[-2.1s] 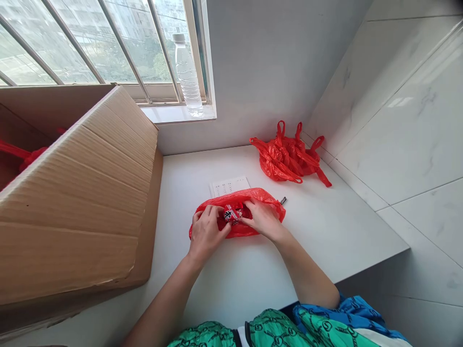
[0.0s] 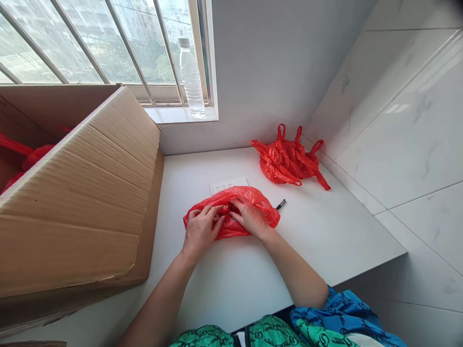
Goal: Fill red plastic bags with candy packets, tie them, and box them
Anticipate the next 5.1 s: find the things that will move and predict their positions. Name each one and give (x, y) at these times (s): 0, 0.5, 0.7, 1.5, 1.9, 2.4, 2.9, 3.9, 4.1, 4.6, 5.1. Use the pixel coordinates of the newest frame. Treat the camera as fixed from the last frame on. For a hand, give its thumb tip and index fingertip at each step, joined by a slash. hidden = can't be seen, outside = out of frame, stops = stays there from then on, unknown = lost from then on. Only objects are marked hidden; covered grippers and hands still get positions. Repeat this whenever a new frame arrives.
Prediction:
red plastic bag of candy: (233, 211) (233, 216) (233, 217) (232, 220) (230, 223) (233, 212) (230, 214) (224, 195) (224, 198) (231, 203) (232, 201)
dark red candy packet: (227, 211) (249, 214) (249, 214) hidden hidden hidden hidden hidden hidden hidden hidden
left hand: (222, 215)/(223, 209) (197, 234)/(188, 214) (194, 243)/(180, 222) (183, 160)/(162, 132) (222, 174)/(225, 155) (235, 182)/(239, 184) (220, 169)/(235, 178) (189, 166)/(188, 155) (194, 171)/(188, 169) (229, 190)/(228, 177) (230, 194)/(229, 180)
right hand: (231, 212)/(227, 205) (266, 231)/(259, 226) (277, 227)/(283, 211) (277, 142)/(265, 143) (219, 193)/(216, 160) (248, 157)/(236, 152) (236, 178)/(233, 173) (274, 188)/(280, 197) (267, 180)/(266, 176) (226, 202)/(225, 175) (227, 206)/(227, 180)

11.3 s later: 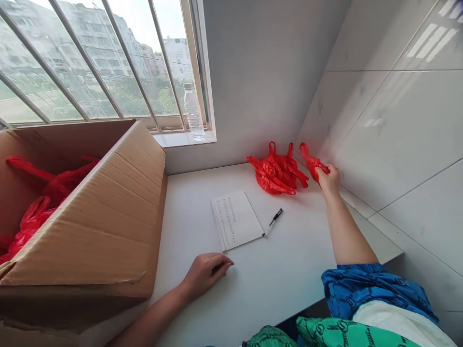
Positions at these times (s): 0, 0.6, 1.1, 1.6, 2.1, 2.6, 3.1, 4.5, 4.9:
red plastic bag of candy: (315, 169) (231, 212) (232, 211) (229, 211) (229, 210) (229, 212) (232, 219) (226, 221) (223, 225)
left hand: (228, 265)/(231, 268) (224, 257)/(227, 260) (217, 220)/(215, 214) (220, 224)/(220, 215) (234, 222)/(236, 208) (234, 225)/(233, 209) (229, 220)/(229, 211) (215, 213)/(214, 215) (223, 219)/(225, 211)
right hand: (317, 165)/(317, 164) (247, 202)/(244, 199) (246, 203)/(245, 195) (232, 227)/(232, 203) (236, 219)/(234, 201) (234, 222)/(233, 202) (240, 212)/(238, 203) (244, 211)/(235, 205) (234, 218)/(231, 210)

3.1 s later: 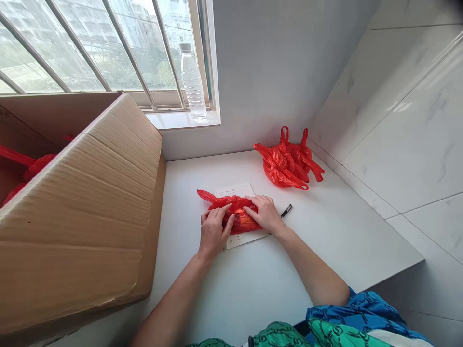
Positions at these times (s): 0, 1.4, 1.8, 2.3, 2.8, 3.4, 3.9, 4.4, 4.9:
red plastic bag of candy: (236, 214) (230, 220) (227, 224) (226, 223) (227, 223) (239, 220) (250, 224) (256, 231) (246, 243)
left hand: (233, 216)/(233, 206) (217, 211)/(216, 211) (227, 218)/(228, 208) (213, 210)/(213, 202) (227, 218)/(229, 218) (218, 224)/(226, 222) (235, 235)/(235, 242) (234, 241)/(224, 238) (223, 258)/(211, 250)
right hand: (245, 207)/(243, 197) (251, 209)/(241, 202) (240, 217)/(236, 208) (256, 206)/(256, 207) (241, 214)/(242, 217) (267, 193)/(268, 192) (290, 199)/(279, 192) (290, 215)/(290, 206) (261, 249)/(260, 236)

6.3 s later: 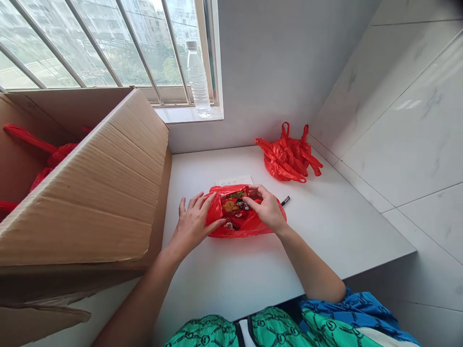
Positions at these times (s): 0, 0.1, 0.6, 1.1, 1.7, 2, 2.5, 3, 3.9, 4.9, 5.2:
red plastic bag of candy: (242, 213) (240, 210) (242, 209) (241, 210) (245, 208) (248, 212) (242, 206) (240, 206) (232, 200) (229, 205) (227, 205)
left hand: (222, 217)/(217, 194) (218, 212)/(217, 193) (213, 207)/(220, 197) (216, 204)/(216, 204) (215, 219)/(213, 194) (218, 224)/(216, 195) (206, 221)/(193, 198) (204, 212)/(200, 210) (204, 155)/(180, 129) (224, 173)/(227, 167) (231, 183)/(234, 173)
right hand: (246, 198)/(246, 190) (248, 196)/(249, 188) (252, 194)/(250, 188) (256, 194)/(252, 193) (258, 204)/(253, 201) (257, 216)/(254, 209) (292, 196)/(287, 193) (277, 198)/(279, 202) (288, 135)/(276, 136) (235, 173)/(229, 178) (233, 181)/(228, 174)

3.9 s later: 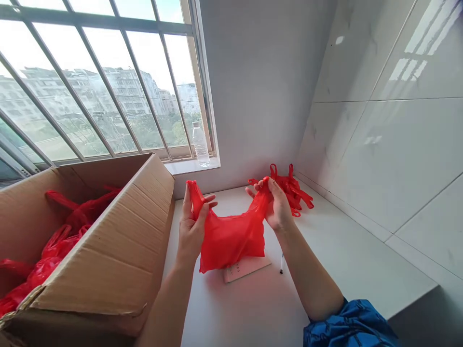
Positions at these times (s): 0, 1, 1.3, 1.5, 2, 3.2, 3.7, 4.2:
red plastic bag of candy: (231, 239) (231, 245) (229, 245) (229, 245) (228, 241) (239, 254) stops
left hand: (208, 202)/(190, 184) (224, 214)/(228, 209) (231, 223)/(234, 214) (228, 219)/(232, 211) (205, 209)/(204, 207) (236, 252)/(234, 237) stops
right hand: (270, 180)/(262, 181) (233, 214)/(229, 218) (232, 221)/(228, 215) (231, 224)/(228, 225) (258, 249)/(259, 252) (238, 263)/(236, 234) (238, 265)/(235, 236) (238, 267)/(236, 238)

